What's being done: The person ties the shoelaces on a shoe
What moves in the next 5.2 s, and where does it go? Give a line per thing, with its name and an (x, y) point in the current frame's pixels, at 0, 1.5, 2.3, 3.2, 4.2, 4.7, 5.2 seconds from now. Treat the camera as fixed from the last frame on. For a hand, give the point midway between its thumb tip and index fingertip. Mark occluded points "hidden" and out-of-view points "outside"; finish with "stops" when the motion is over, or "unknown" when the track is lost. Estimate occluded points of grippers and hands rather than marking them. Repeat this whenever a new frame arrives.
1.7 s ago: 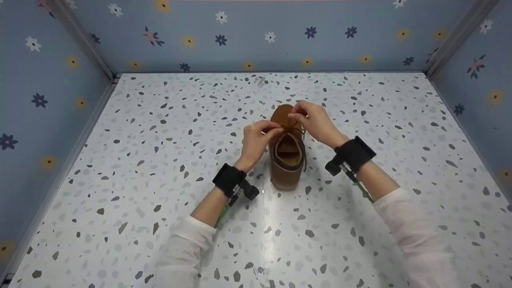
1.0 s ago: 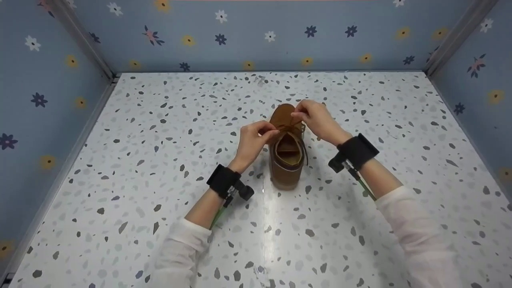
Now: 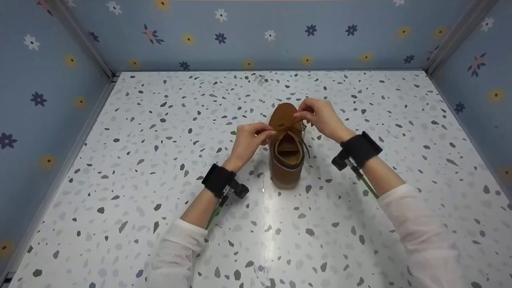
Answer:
left hand: (267, 128) (263, 131) (256, 134) (251, 137) (253, 141) stops
right hand: (292, 111) (294, 111) (297, 109) (298, 108) stops

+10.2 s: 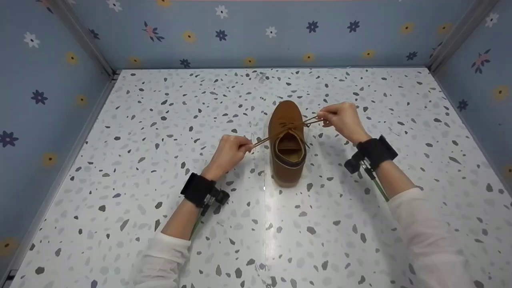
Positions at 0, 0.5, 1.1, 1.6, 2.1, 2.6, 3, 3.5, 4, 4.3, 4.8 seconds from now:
brown shoelace: (288, 128) (288, 127) (288, 127) (288, 127) (295, 126) (304, 125) (303, 128) (294, 127) (292, 129) stops
left hand: (248, 143) (248, 138) (252, 133) (259, 125) (286, 116) (289, 121) (289, 118) (286, 121) (284, 121) (282, 123) (276, 128)
right hand: (312, 111) (315, 111) (307, 110) (312, 104) (310, 107) (306, 110) (295, 117) (290, 120) (290, 124) stops

